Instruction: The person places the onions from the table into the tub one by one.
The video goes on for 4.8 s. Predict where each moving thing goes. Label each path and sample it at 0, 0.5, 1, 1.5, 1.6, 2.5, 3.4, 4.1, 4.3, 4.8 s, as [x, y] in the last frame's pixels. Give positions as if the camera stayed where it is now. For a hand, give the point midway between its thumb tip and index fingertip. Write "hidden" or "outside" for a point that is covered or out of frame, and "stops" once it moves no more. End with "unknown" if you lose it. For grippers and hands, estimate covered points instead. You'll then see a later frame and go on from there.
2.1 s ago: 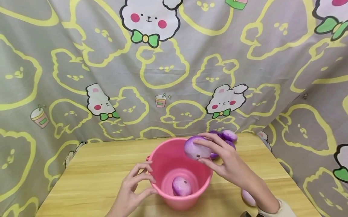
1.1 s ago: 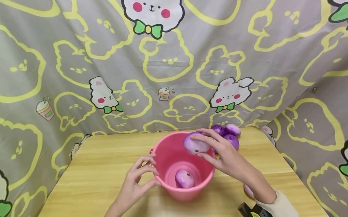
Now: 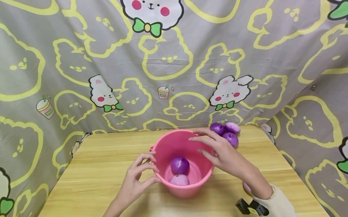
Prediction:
right hand: [195, 147] [200, 151] [215, 153] [231, 152] [233, 152] [241, 156] [249, 167] [251, 177] [251, 179] [253, 183]

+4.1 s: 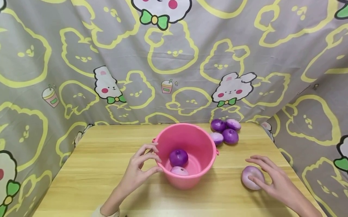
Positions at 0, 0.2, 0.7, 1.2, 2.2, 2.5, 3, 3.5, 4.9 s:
pale purple onion: [253, 178] [253, 178] [253, 178] [254, 178] [254, 178] [254, 178] [254, 178] [254, 179] [258, 169]
right hand: [250, 171] [250, 173] [251, 177] [253, 181] [251, 181] [251, 180] [250, 180] [251, 181] [255, 172]

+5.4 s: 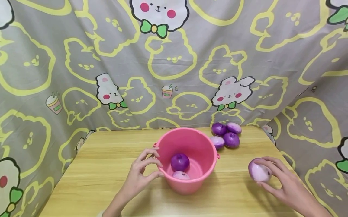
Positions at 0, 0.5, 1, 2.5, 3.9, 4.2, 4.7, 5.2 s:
pale purple onion: [260, 170] [262, 169] [262, 167] [258, 159] [249, 144] [247, 142] [241, 140] [236, 138]
right hand: [259, 175] [260, 174] [259, 172] [259, 165] [250, 150] [246, 148] [240, 146] [235, 144]

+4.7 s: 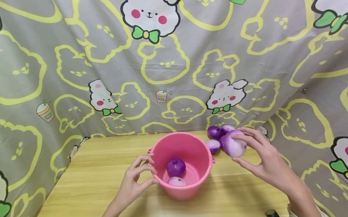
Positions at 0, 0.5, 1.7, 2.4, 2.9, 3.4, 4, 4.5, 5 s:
pale purple onion: [234, 143] [229, 142] [217, 140] [213, 142] [209, 143] [205, 145] [200, 148] [198, 150] [190, 175]
right hand: [234, 149] [229, 148] [218, 147] [214, 149] [209, 150] [206, 152] [202, 154] [199, 156] [198, 160]

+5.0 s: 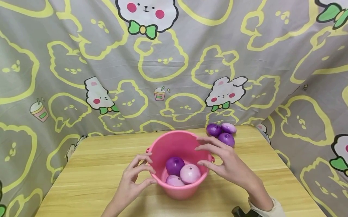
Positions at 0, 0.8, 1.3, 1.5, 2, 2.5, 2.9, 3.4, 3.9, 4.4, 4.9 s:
right hand: [197, 160] [206, 150] [215, 141] [216, 138] [216, 135] [216, 135] [215, 136] [215, 136] [214, 138] [213, 140] [213, 141]

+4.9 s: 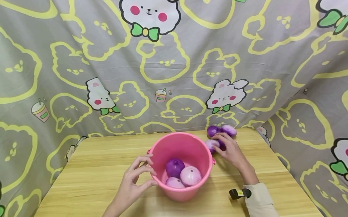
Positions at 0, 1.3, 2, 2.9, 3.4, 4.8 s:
purple and white onion: [212, 146] [211, 146] [210, 145] [210, 145] [212, 142] [216, 135]
right hand: [213, 143] [210, 149] [209, 147] [209, 146] [212, 143] [218, 137]

